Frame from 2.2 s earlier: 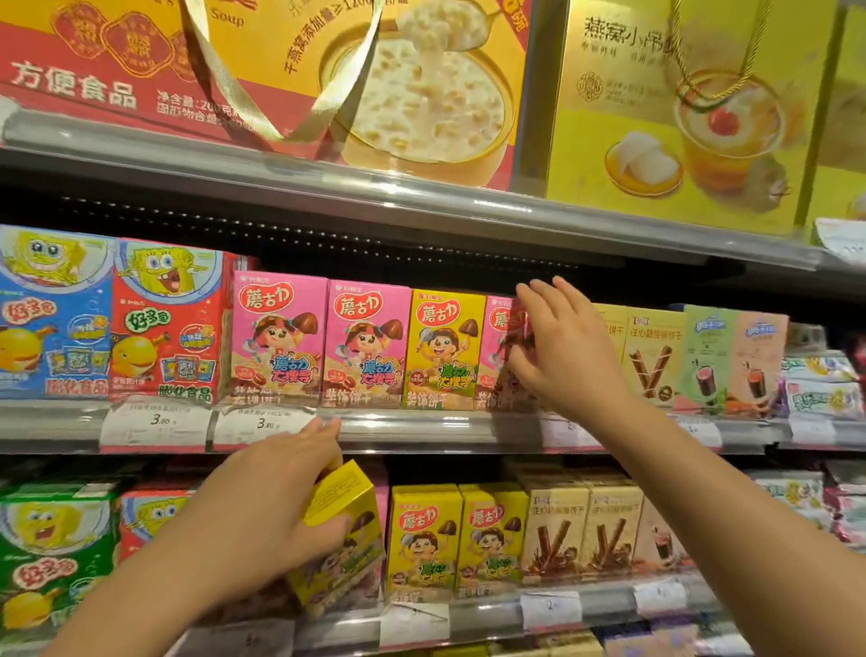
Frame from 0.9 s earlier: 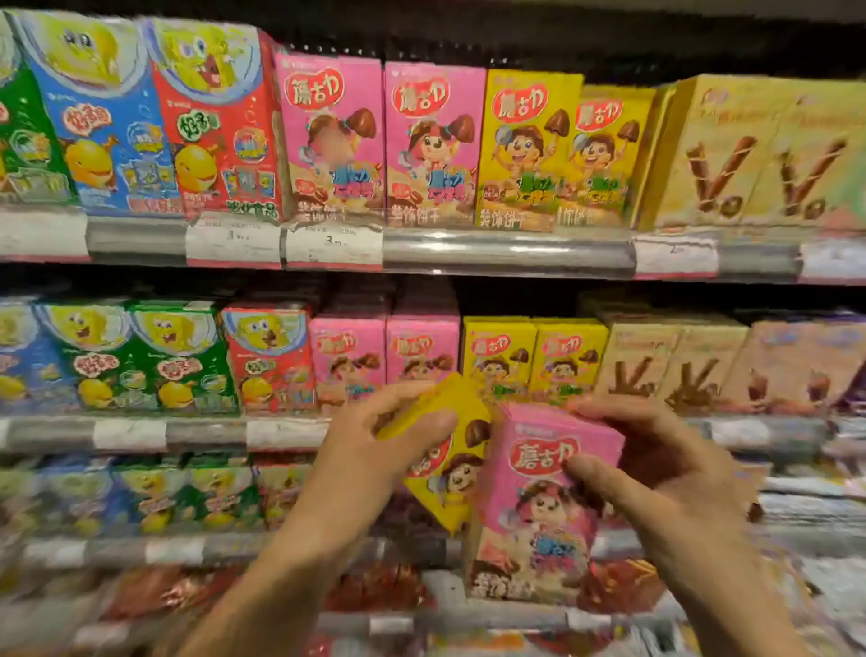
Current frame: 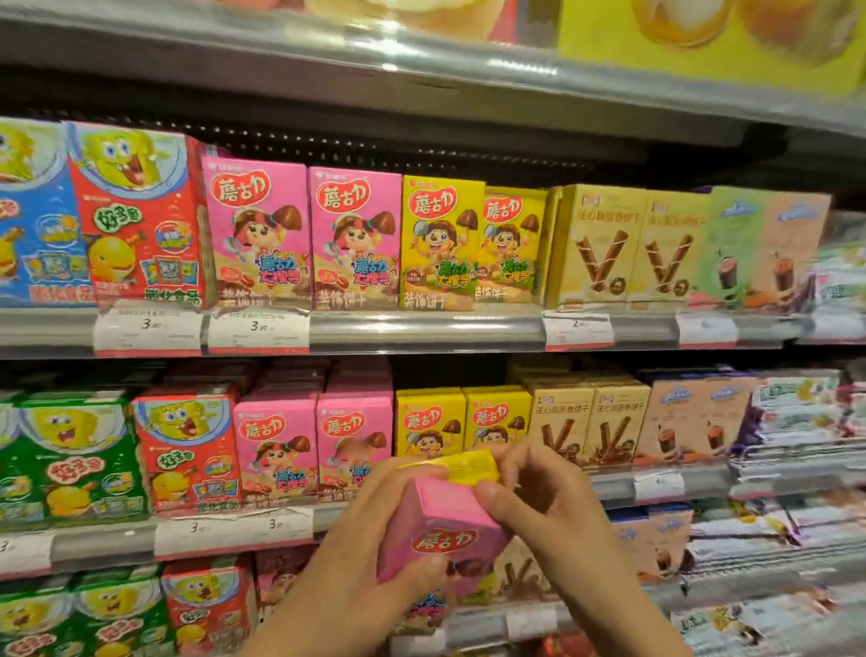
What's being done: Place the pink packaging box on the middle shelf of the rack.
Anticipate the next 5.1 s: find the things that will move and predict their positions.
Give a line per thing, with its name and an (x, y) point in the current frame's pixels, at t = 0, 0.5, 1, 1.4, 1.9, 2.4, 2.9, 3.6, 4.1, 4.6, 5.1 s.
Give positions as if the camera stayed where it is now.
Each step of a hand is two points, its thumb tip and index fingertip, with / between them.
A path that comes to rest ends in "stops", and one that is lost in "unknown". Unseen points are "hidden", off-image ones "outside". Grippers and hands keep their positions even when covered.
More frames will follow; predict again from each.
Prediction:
yellow mushroom biscuit box: (460, 477) (572, 394) (547, 248) (532, 230) (525, 244) stops
pink mushroom biscuit box: (440, 542) (405, 449) (390, 410) (386, 409) stops
left hand: (453, 552)/(451, 464) (420, 432)/(421, 352) (401, 414)/(378, 340) (401, 413)/(381, 336) (402, 413)/(382, 334) (402, 414)/(384, 337) (399, 413)/(384, 339) (397, 415)/(384, 341) (396, 413)/(383, 332) (401, 414)/(385, 332) (403, 415)/(385, 338)
right hand: (478, 486)/(503, 495) (585, 328)/(604, 317) (597, 226)/(581, 182) (578, 193)/(562, 157) (556, 203)/(540, 179) (538, 217)/(531, 171) (474, 179)/(459, 135) (446, 186)/(437, 173) (502, 188)/(498, 178) (506, 191)/(499, 180) (498, 208)/(499, 180)

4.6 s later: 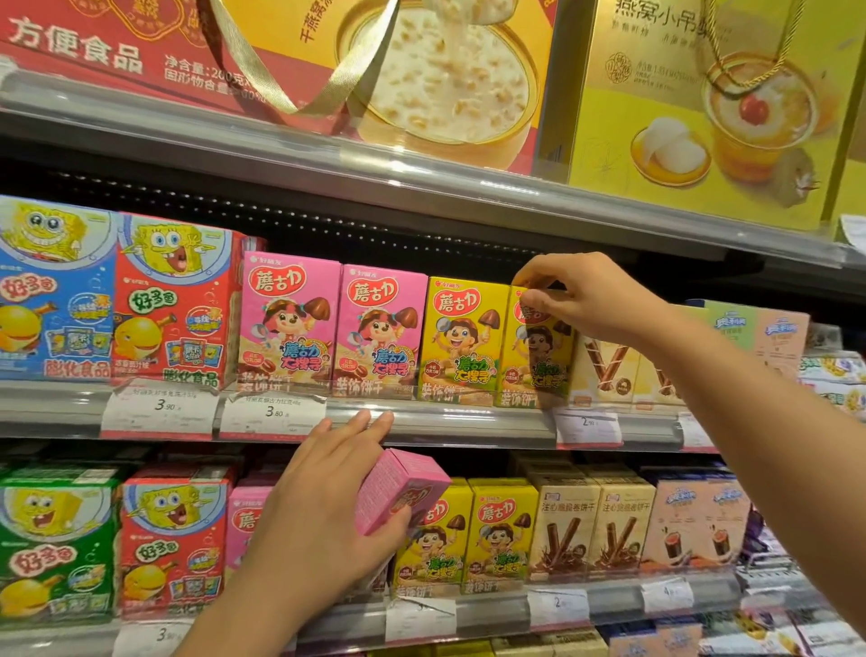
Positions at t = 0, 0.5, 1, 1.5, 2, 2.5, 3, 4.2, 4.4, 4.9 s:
yellow mushroom biscuit box: (537, 348) (537, 349) (527, 364) stops
pink mushroom biscuit box: (398, 505) (400, 503) (407, 502) (411, 506) (415, 513) outside outside outside outside outside
left hand: (415, 518)/(402, 426) (418, 519)/(401, 431) (420, 516)/(399, 431) (421, 503)/(401, 411) (424, 530)/(394, 431) outside outside outside outside outside
right hand: (523, 295)/(515, 283) (514, 309)/(514, 282) (464, 311)/(457, 282) (389, 283)/(392, 273) (435, 509)/(415, 469) outside outside outside outside outside

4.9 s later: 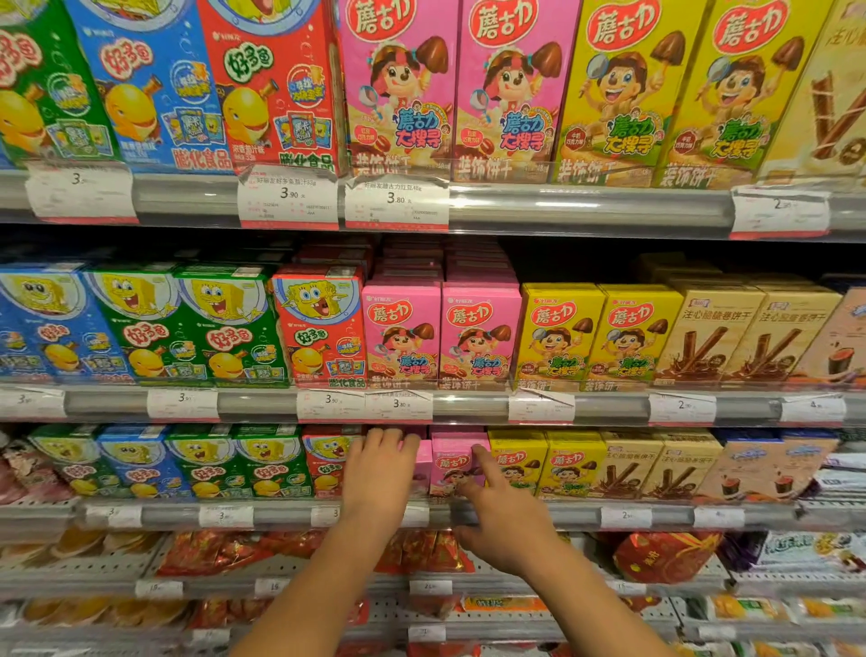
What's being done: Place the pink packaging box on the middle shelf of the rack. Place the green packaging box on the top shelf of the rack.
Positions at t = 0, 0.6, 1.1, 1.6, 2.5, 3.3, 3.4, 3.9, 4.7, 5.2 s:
green SpongeBob snack box: (74, 461) (74, 461) (74, 461) (74, 461) (74, 461) (74, 461) (74, 461) (74, 461) outside outside
left hand: (398, 472)/(411, 432) (406, 519)/(409, 466) (385, 475)/(382, 434) (252, 455)/(226, 404) (263, 482)/(233, 394) (95, 473)/(50, 401) (75, 469)/(50, 404) (58, 481)/(76, 433) outside outside
right hand: (454, 526)/(459, 493) (454, 521)/(456, 497) (472, 472)/(460, 441) (451, 477)/(450, 413) (313, 473)/(326, 400) (242, 463)/(257, 399) (214, 470)/(221, 401) (222, 476)/(229, 404) (216, 482)/(225, 405) outside

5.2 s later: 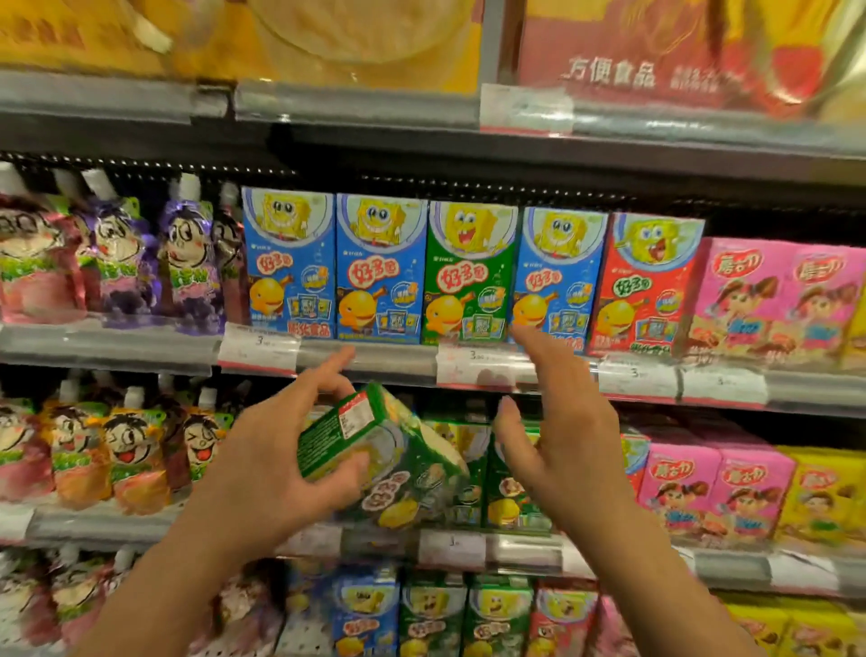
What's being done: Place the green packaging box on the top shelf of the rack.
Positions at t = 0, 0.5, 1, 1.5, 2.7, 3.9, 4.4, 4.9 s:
green SpongeBob snack box: (386, 461) (392, 461) (411, 467) (483, 624) outside (449, 623) stops
blue SpongeBob snack box: (555, 278) (555, 278) (568, 280) (547, 466) (381, 656) (295, 623) (315, 606) (311, 608)
left hand: (370, 465)/(367, 395) (375, 449)/(366, 407) (411, 467)/(404, 401) (462, 576)/(464, 489) outside outside/(280, 620) outside/(304, 600) (278, 595)/(317, 555)
right hand: (507, 394)/(514, 331) (542, 279)/(573, 197) (595, 239)/(584, 211) (574, 422)/(586, 372) outside (461, 605)/(456, 554) stops

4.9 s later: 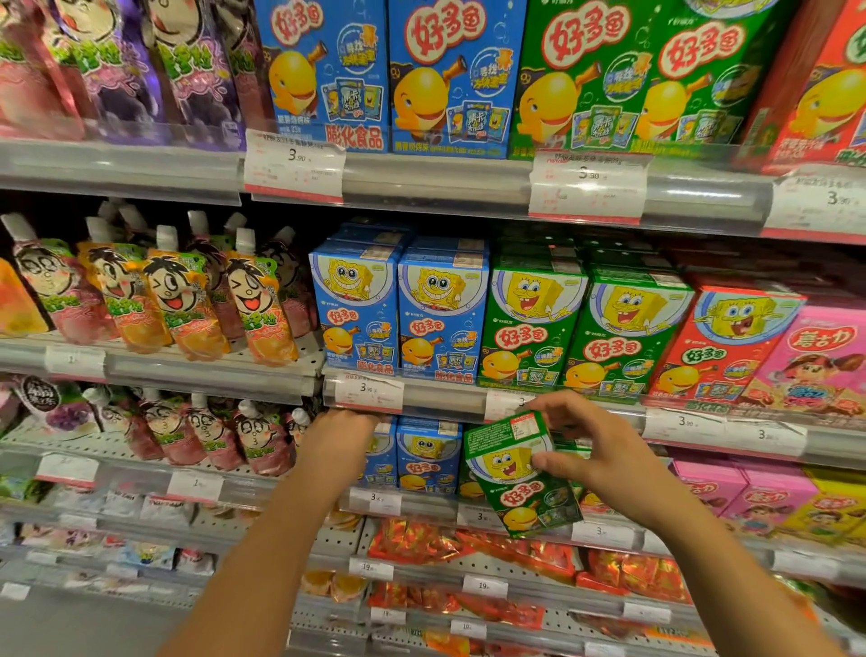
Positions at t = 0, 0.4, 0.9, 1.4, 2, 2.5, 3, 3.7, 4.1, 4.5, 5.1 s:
green SpongeBob snack box: (522, 474) (523, 477) (523, 480) (517, 467) (640, 391) outside outside (859, 15) (719, 298) (710, 306) (642, 265)
red SpongeBob snack box: (825, 81) (825, 81) (825, 81) (825, 81) (825, 81) (825, 81) (825, 81) (825, 81) (825, 81) (825, 81) (845, 65)
left hand: (344, 440)/(377, 408) (343, 498)/(366, 435) (365, 502)/(365, 439) (476, 485)/(427, 412) (638, 442)/(575, 334) (541, 301)/(540, 213) (530, 313)/(537, 215) (540, 310)/(545, 211) (614, 241)/(592, 223) (729, 263)/(644, 203) (663, 212)/(619, 149)
right hand: (533, 461)/(532, 412) (535, 461)/(533, 414) (535, 461)/(535, 415) (545, 451)/(558, 409) (671, 385)/(701, 304) outside outside outside (759, 252)/(777, 150) (829, 172)/(797, 141) outside

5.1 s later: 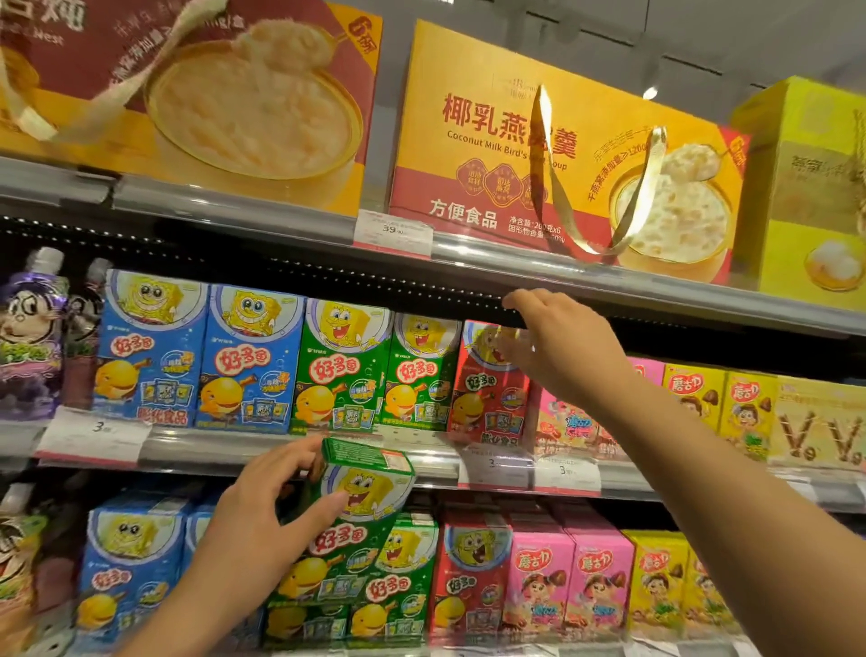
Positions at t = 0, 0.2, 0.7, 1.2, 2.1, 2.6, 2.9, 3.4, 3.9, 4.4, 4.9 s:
green SpongeBob snack box: (341, 531) (345, 530) (340, 530) (342, 535) (427, 439) (441, 365) (439, 361) (429, 372) (423, 376) stops
red SpongeBob snack box: (490, 385) (490, 384) (498, 384) (496, 386) (473, 392) (473, 392) (473, 392) (473, 392) (473, 392) (494, 384) (491, 388)
left hand: (347, 496)/(334, 448) (345, 502)/(340, 461) (343, 507)/(336, 460) (346, 498)/(335, 453) (321, 495)/(337, 450) (323, 528)/(332, 462) stops
right hand: (497, 334)/(506, 293) (493, 354)/(499, 312) (513, 363)/(506, 322) (520, 355)/(509, 317) (452, 415)/(430, 367) (462, 344)/(446, 297) (457, 342)/(446, 298) (444, 342)/(435, 311) (434, 334)/(431, 299) (490, 342)/(493, 321) (485, 337)/(479, 315)

